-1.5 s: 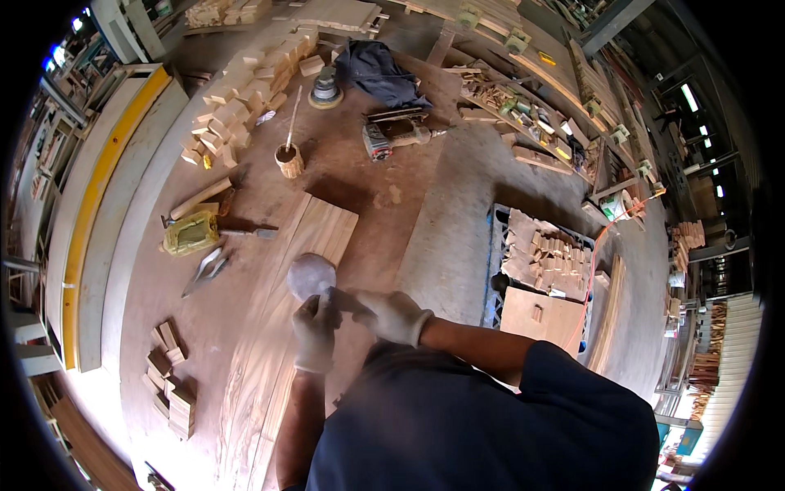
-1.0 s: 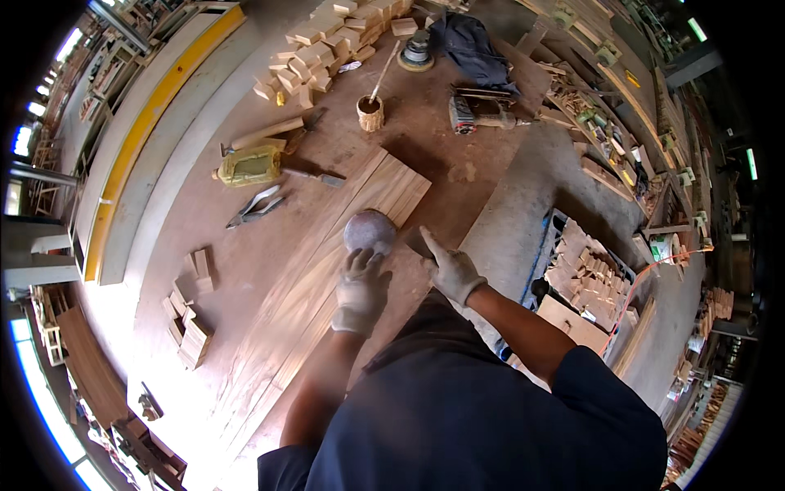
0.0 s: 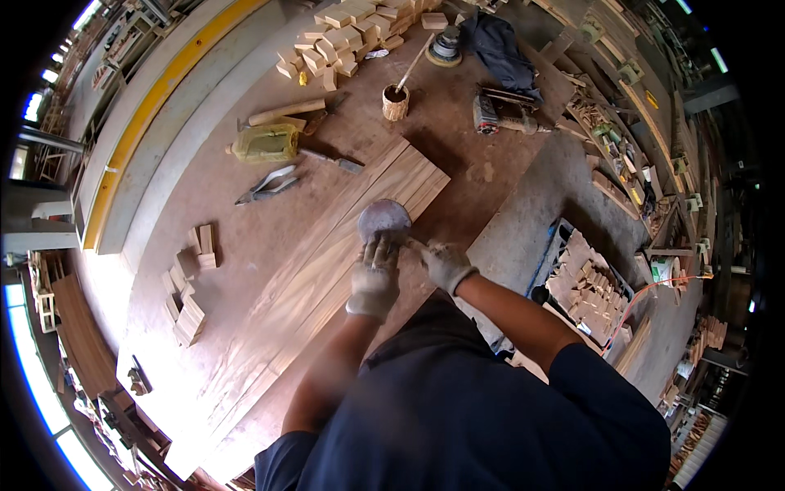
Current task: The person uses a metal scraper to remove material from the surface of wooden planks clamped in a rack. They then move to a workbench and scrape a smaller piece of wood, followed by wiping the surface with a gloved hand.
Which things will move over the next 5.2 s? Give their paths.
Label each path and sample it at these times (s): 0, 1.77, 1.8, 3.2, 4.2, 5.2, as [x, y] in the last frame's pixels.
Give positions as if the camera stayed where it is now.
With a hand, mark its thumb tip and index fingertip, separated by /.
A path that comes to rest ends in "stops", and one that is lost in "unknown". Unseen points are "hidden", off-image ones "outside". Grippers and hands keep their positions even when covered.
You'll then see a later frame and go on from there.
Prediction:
metal scraper with wooden handle: [413, 244] [410, 234] [414, 242] hidden [427, 264] [420, 268]
left hand: [395, 270]/[397, 243] [396, 268]/[398, 240] [396, 269]/[398, 241] [396, 267]/[398, 237] [392, 229]/[400, 232] [384, 238]/[391, 237]
right hand: [424, 255]/[404, 232] [427, 250]/[408, 226] [428, 250]/[409, 227] [430, 221]/[421, 195] [432, 234]/[416, 269] [425, 281]/[410, 285]

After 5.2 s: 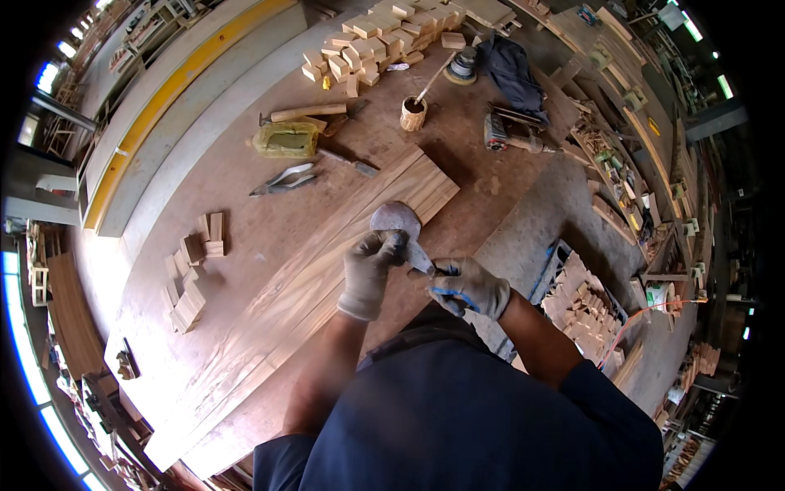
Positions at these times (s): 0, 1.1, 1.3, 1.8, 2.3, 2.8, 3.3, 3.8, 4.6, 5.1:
metal scraper with wooden handle: [428, 268] [413, 274] [407, 273] [415, 275] [412, 275] [413, 273] [415, 272] [403, 275] [464, 313] [489, 310]
left hand: [396, 237]/[402, 237] [401, 242]/[404, 243] [394, 237]/[401, 251] [374, 237]/[380, 229] [389, 236]/[394, 232] [396, 242]/[399, 237] [396, 252]/[405, 252] [396, 260]/[396, 272] [469, 271]/[461, 289] [500, 251]/[488, 275]
right hand: [432, 279]/[417, 284] [411, 284]/[403, 295] [408, 285]/[398, 294] [414, 287]/[406, 298] [414, 288]/[406, 300] [415, 288]/[407, 298] [417, 278]/[409, 296] [414, 266]/[397, 291] [467, 299]/[449, 315] [492, 285]/[476, 305]

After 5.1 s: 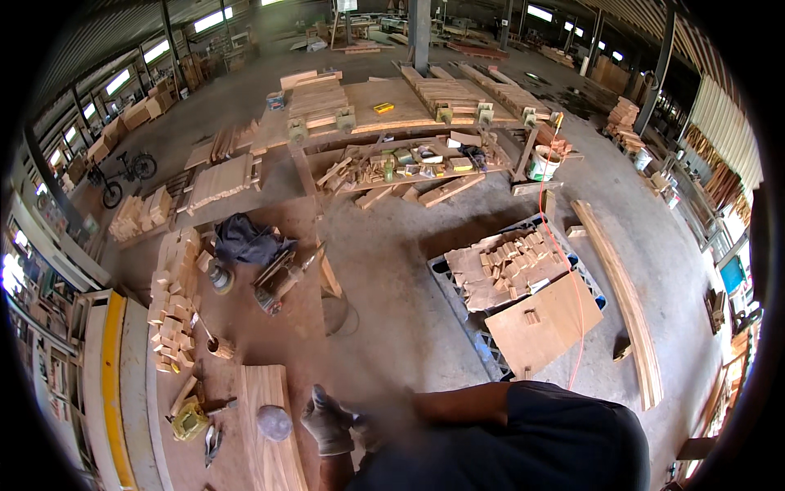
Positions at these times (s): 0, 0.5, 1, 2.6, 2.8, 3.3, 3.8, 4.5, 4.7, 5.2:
metal scraper with wooden handle: [357, 419] [355, 421] hidden [284, 449] [278, 452] [269, 462] [297, 423] [235, 345] stops
left hand: [311, 387]/[329, 402] [325, 394]/[332, 396] [298, 410]/[305, 423] [273, 431]/[279, 423] [291, 430]/[291, 418] [285, 431]/[294, 434] [291, 452]/[306, 455] [350, 474]/[355, 472] [358, 472]/[362, 469] [358, 466]/[363, 464]
right hand: [343, 403]/[345, 424] [344, 405]/[343, 425] [321, 428]/[325, 448] [317, 424]/[325, 430] [314, 424]/[319, 430] [310, 441]/[314, 446] [318, 400]/[323, 403] [264, 371]/[251, 361] [286, 421]/[265, 416] [290, 418]/[274, 413]

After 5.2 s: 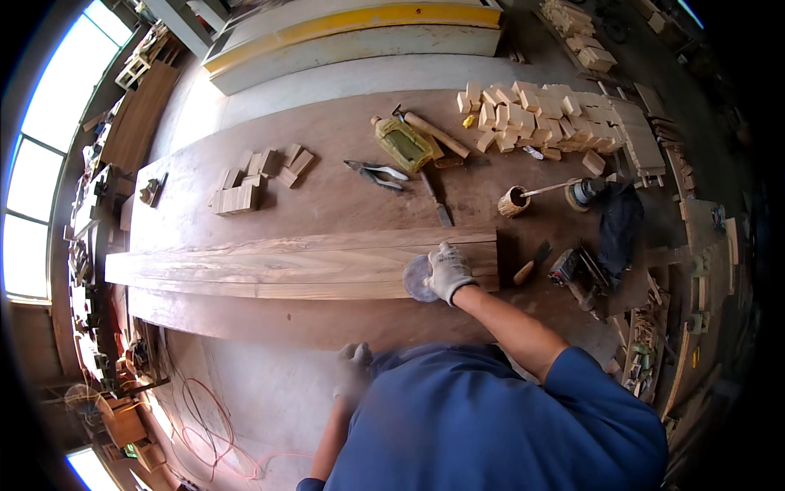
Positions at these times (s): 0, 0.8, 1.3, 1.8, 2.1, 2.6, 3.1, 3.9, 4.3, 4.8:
round purple-grey sanding disc: [426, 277] [430, 266] [518, 155] [581, 177] stops
left hand: [366, 346]/[368, 349] [368, 343]/[369, 346] [372, 337]/[372, 338] [384, 344]/[382, 346] [387, 341]/[387, 344] [382, 346]/[380, 346] [379, 349]/[378, 349] [385, 343]/[382, 340] [380, 344]/[380, 346] [364, 342]/[367, 343]
right hand: [428, 282]/[433, 261] [432, 259]/[433, 250] [374, 293]/[381, 252] [441, 301]/[458, 256] [470, 299]/[494, 252] [480, 284]/[503, 251] [392, 274]/[399, 235] [427, 246]/[442, 226] [431, 268]/[444, 241] [434, 281]/[445, 248]

